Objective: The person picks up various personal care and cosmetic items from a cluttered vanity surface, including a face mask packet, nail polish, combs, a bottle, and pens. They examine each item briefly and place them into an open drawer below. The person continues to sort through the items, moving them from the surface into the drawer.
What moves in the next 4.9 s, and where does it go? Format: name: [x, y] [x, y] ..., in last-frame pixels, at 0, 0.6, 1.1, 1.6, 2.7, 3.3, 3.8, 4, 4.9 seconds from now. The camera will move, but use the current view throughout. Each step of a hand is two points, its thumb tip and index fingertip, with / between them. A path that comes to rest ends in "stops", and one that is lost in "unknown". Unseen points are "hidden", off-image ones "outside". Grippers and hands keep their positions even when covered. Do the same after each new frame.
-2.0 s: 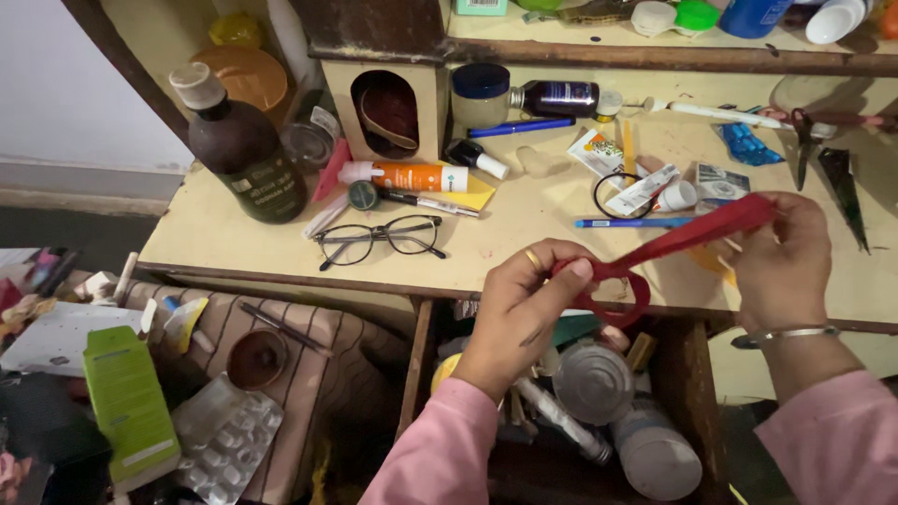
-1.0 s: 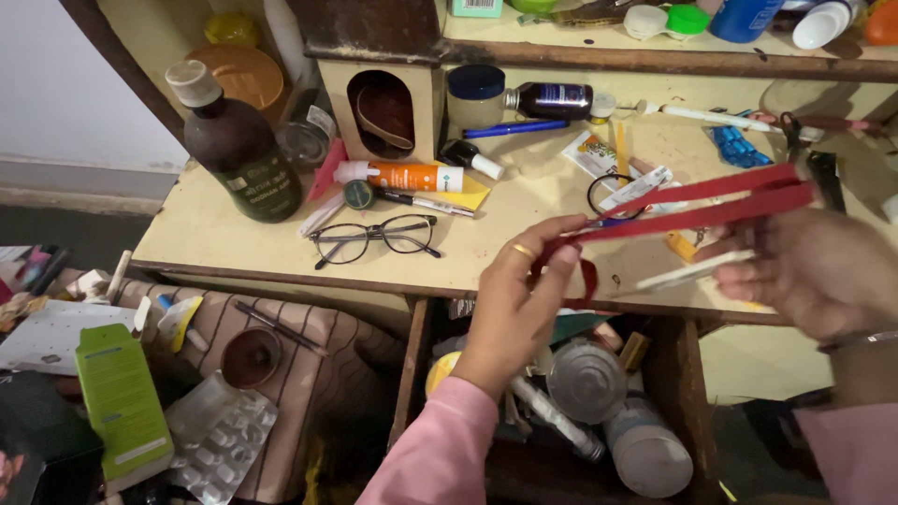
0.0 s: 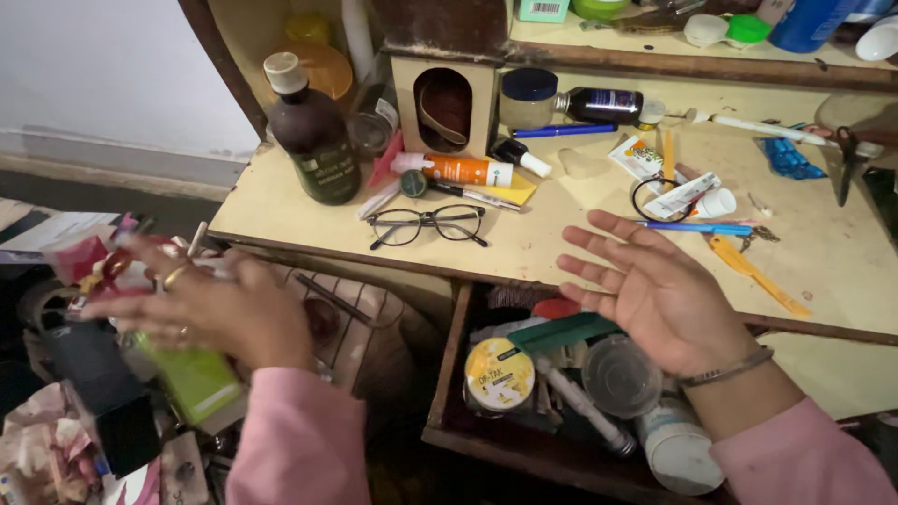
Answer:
red ribbon: [115, 274] [293, 260] stops
blue pen with light blue cap: [695, 227] [695, 227] [695, 227] [695, 227] [700, 193] [671, 233] [690, 228] [680, 237] [567, 174]
orange folding eyebrow razor: [758, 275] [758, 275] [758, 275] [758, 275] [754, 228] [729, 233] [724, 234] [726, 239] [712, 248]
left hand: [220, 259]/[129, 235] [565, 220]/[540, 178] [584, 215]/[566, 183] [589, 226]/[571, 196] [611, 237]/[594, 192] [630, 254]/[617, 251] [624, 249]/[635, 285] [632, 263]/[624, 265] [530, 229]/[538, 235]
right hand: [615, 242]/[591, 222] [749, 215]/[729, 203] [781, 226]/[766, 215] [705, 256]/[713, 221] [724, 234]/[732, 218] [743, 223]/[725, 213] [749, 219]/[731, 216] [742, 227]/[727, 215] [737, 228]/[725, 219]

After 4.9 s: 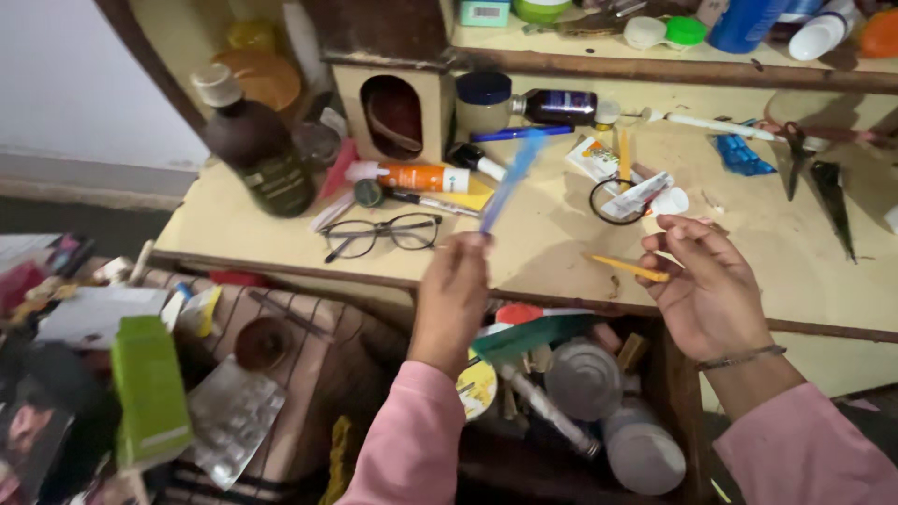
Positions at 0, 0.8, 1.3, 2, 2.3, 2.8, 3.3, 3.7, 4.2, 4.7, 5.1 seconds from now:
blue pen with light blue cap: [511, 185] [277, 304] [224, 337] [226, 350] stops
orange folding eyebrow razor: [629, 268] [617, 285] [583, 293] [603, 273] [634, 255] [637, 245] [628, 243] [581, 254] [570, 282] [573, 263] [582, 252]
left hand: [479, 240]/[490, 244] [274, 341]/[278, 331] [253, 360]/[230, 363] [397, 310]/[327, 298] [562, 275]/[535, 243] [612, 278]/[605, 269] [604, 284]/[595, 269] [583, 269]/[574, 263] [568, 278]/[561, 270] [583, 296]/[584, 283] [581, 299]/[586, 284]
right hand: [680, 234]/[669, 224] [645, 266]/[648, 239] [614, 277]/[611, 248] [626, 287]/[630, 243] [630, 286]/[618, 247] [622, 283]/[604, 274] [623, 283]/[608, 283] [641, 287]/[626, 289] [642, 318]/[626, 308] [619, 291]/[601, 278] [600, 304]/[586, 290]

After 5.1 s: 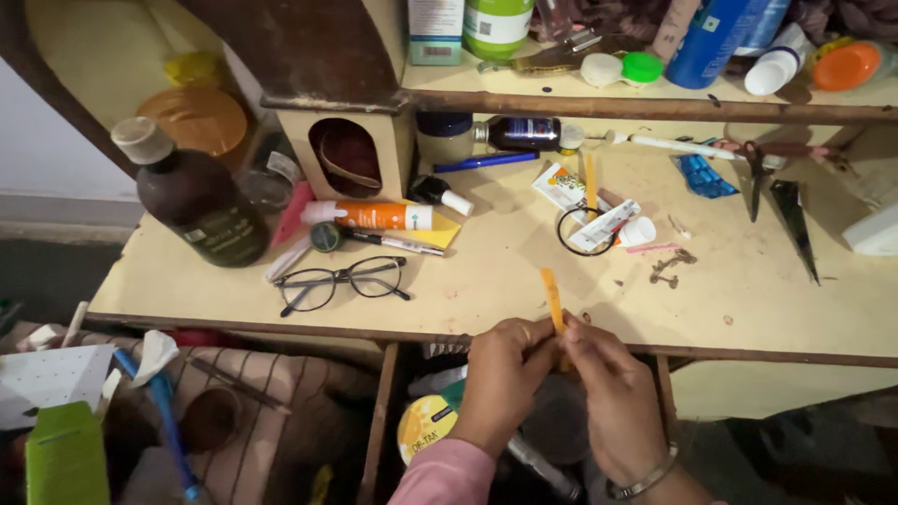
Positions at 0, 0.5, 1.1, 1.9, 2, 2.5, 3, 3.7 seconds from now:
orange folding eyebrow razor: [554, 306] [564, 317] [538, 482] stops
dark henna cone: [793, 220] [793, 220] [793, 220] [797, 204] [793, 200] [761, 221] [784, 209] [675, 253]
left hand: [559, 342]/[562, 324] [565, 359]/[572, 335] [546, 340]/[542, 310] [530, 295]/[524, 262] [532, 293]/[524, 260] [524, 297]/[521, 267] [515, 296]/[510, 266] [521, 301]/[518, 270]
right hand: [578, 341]/[564, 324] [570, 345]/[569, 323] [596, 348]/[591, 325] [793, 261]/[797, 257] [799, 262]/[798, 251] [784, 271]/[785, 262] [753, 268]/[729, 243] [662, 316]/[657, 299]

